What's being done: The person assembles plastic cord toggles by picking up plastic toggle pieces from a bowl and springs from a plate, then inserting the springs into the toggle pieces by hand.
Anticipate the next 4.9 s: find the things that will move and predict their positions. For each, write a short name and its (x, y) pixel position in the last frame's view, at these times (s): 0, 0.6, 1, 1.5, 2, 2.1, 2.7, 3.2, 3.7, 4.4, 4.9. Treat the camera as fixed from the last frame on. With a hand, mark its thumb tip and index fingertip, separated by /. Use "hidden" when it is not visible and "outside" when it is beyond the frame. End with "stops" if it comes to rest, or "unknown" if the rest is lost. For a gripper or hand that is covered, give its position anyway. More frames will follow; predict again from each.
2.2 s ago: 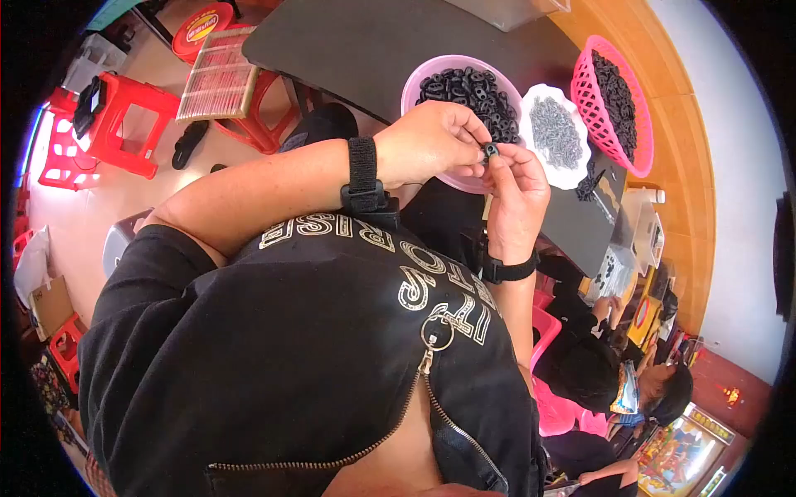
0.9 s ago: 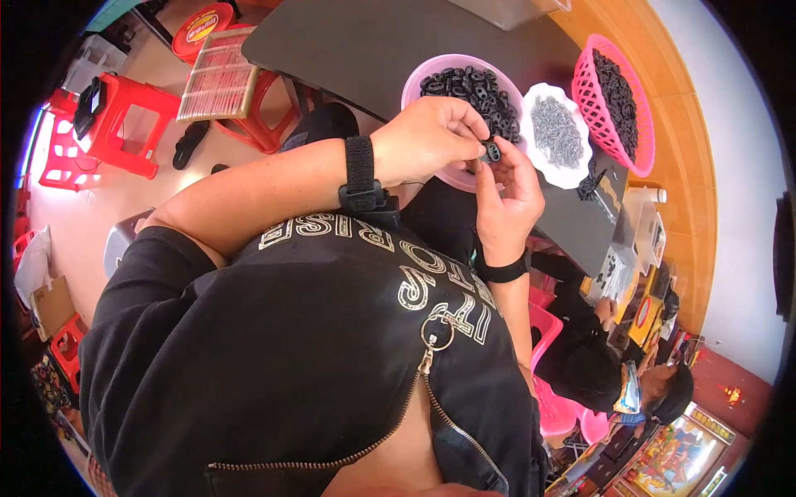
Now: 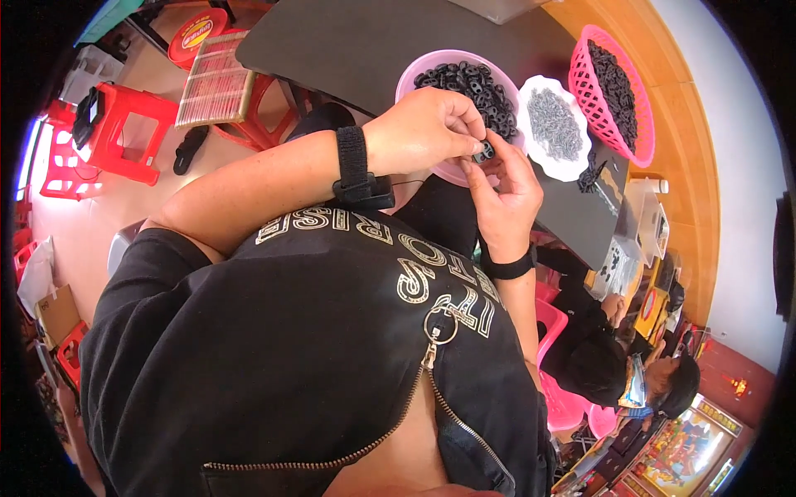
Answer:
left hand: (476, 147)/(476, 140) (490, 141)/(484, 151) (484, 141)/(479, 154) (481, 149)/(477, 158) (462, 93)/(468, 93) (451, 82)/(459, 82) (339, 28)/(345, 24) (340, 40)/(347, 33) (313, 28)/(319, 23) (299, 34)/(304, 30) (327, 30)/(325, 25)
right hand: (471, 163)/(487, 134) (472, 161)/(492, 132) (476, 158)/(491, 137) (479, 164)/(493, 145) (538, 138)/(547, 128) (600, 121)/(625, 121) (570, 191)/(570, 183) (567, 203)/(567, 194) (535, 239)/(532, 231) (407, 215)/(417, 187) (393, 183)/(402, 145)

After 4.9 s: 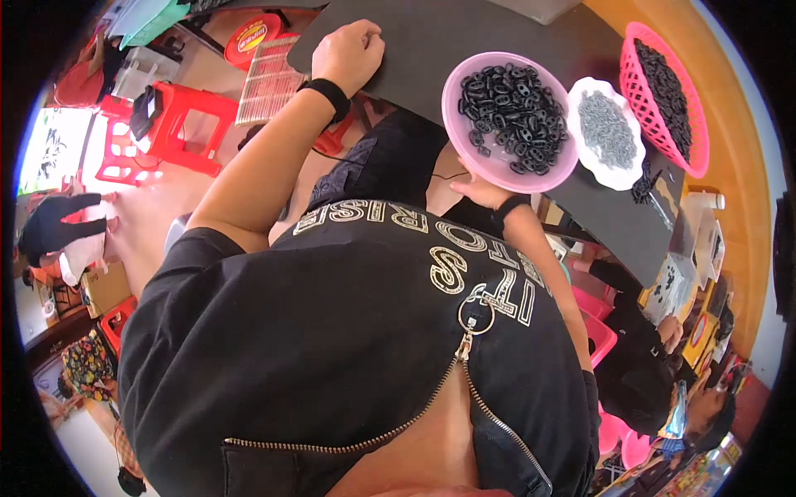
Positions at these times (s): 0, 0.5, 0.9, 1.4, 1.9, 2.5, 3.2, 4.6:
left hand: (376, 37)/(373, 32) (378, 44)/(375, 38) (374, 43)/(373, 36) (329, 22)/(340, 22) (396, 50)/(403, 46) (455, 76)/(456, 62) (454, 85)/(458, 73) (483, 140)/(480, 127)
right hand: (451, 187)/(459, 149) (456, 198)/(457, 182) (516, 187)/(525, 179) (478, 245)/(481, 237) (501, 234)/(507, 221) (609, 156)/(615, 145) (609, 154)/(613, 148) (602, 149)/(604, 153)

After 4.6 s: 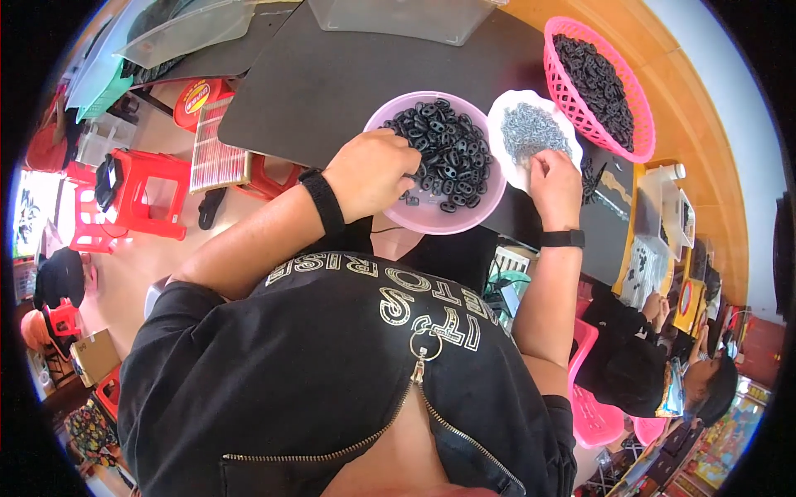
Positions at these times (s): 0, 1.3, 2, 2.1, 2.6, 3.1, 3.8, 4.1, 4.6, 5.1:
small black toggle plunger: hidden hidden (451, 180) (453, 184) (463, 196) (464, 197) (460, 200) (432, 166) (430, 167) (452, 186)
small metal spring: hidden hidden hidden hidden (470, 199) (471, 199) (464, 202) (441, 168) (439, 171) (460, 188)
black oval toggle housing: hidden hidden hidden hidden hidden hidden hidden hidden (468, 160) (498, 194)
left hand: (408, 182)/(402, 170) (431, 192)/(435, 184) (446, 180)/(452, 177) (451, 183)/(457, 182) (456, 200)/(458, 199) (458, 201)/(458, 201) (455, 205)/(455, 205) (430, 170)/(438, 162) (428, 172)/(433, 167) (450, 187)/(454, 184)
right hand: (537, 160)/(540, 162) (569, 200)/(563, 198) (517, 208)/(518, 198) (496, 206)/(496, 197) (477, 201)/(474, 195) (481, 201)/(477, 198) (471, 204)/(466, 205) (482, 178)/(485, 165) (467, 165)/(470, 157) (515, 187)/(498, 185)

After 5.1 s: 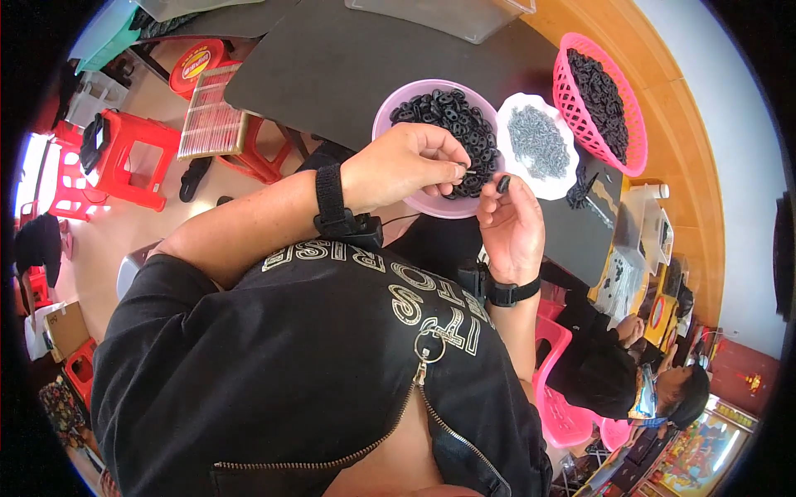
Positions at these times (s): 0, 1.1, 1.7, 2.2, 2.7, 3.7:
small black toggle plunger: (463, 170) (472, 172) (478, 192) (477, 189) (478, 184) hidden
small metal spring: (470, 173) (479, 175) (484, 191) hidden hidden hidden
black oval toggle housing: (502, 184) (506, 190) (493, 184) (483, 185) (484, 183) (483, 195)
left hand: (461, 171)/(464, 169) (470, 168)/(473, 172) (474, 188)/(473, 188) (471, 188)/(474, 188) (473, 186)/(478, 184) (478, 186)/(477, 194)
right hand: (519, 179)/(503, 176) (506, 193)/(508, 181) (499, 189)/(505, 180) (489, 190)/(493, 181) (481, 193)/(489, 175) (471, 200)/(488, 182)

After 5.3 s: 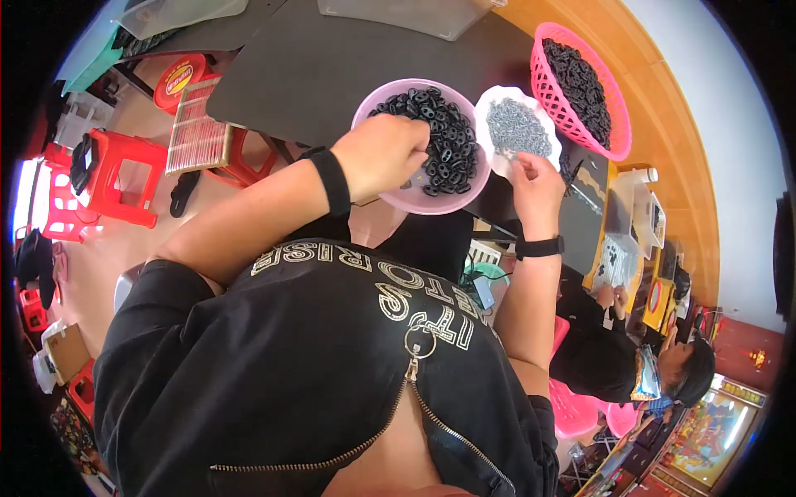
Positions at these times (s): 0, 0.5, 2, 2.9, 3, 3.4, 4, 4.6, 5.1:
left hand: (416, 155)/(413, 150) (413, 137)/(413, 133) (446, 166)/(458, 160) (448, 185)/(452, 184) (449, 186)/(453, 186) (449, 187)/(453, 185) (448, 186)/(452, 185) (455, 184)/(459, 184) (450, 187)/(453, 186)
right hand: (519, 163)/(522, 156) (441, 183)/(440, 179) (481, 177)/(478, 172) (464, 189)/(463, 188) (461, 192)/(460, 191) (462, 193)/(462, 193) (463, 191)/(460, 192) (476, 187)/(468, 192) (462, 191)/(459, 194)

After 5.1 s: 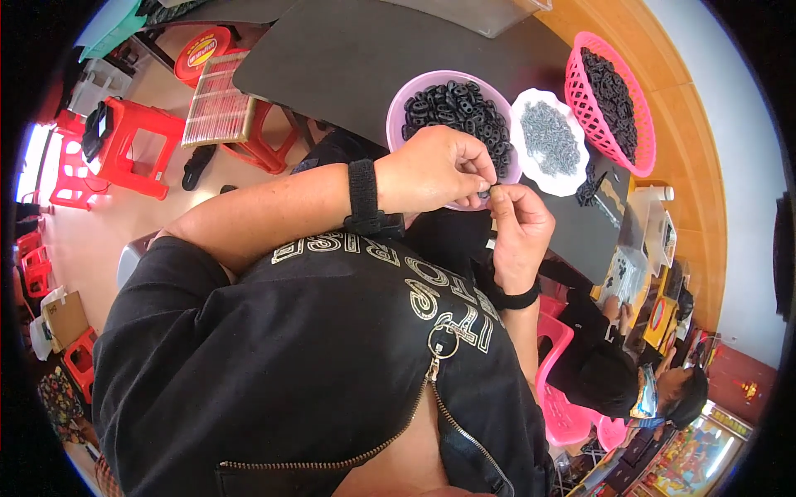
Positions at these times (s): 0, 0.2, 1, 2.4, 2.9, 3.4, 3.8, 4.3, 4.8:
small black toggle plunger: (484, 194) (485, 192) hidden (476, 226) (476, 239) (466, 200) (470, 175) hidden hidden
small metal spring: (490, 189) (492, 187) hidden (481, 232) (485, 240) hidden hidden hidden hidden
black oval toggle housing: hidden hidden hidden (524, 227) (497, 237) (479, 193) (474, 169) (481, 167) (485, 178)
left hand: (484, 185)/(486, 184) (484, 182)/(489, 184) (453, 142)/(462, 135) (471, 228)/(490, 216) (466, 242)/(481, 231) (457, 198)/(465, 191) (463, 170)/(470, 161) (469, 164)/(477, 157) (478, 173)/(486, 165)
right hand: (495, 190)/(491, 192) (496, 185)/(491, 192) (518, 154)/(522, 143) (528, 231)/(524, 203) (503, 241)/(508, 223) (483, 197)/(483, 183) (480, 175)/(481, 158) (469, 181)/(490, 152) (472, 188)/(493, 163)

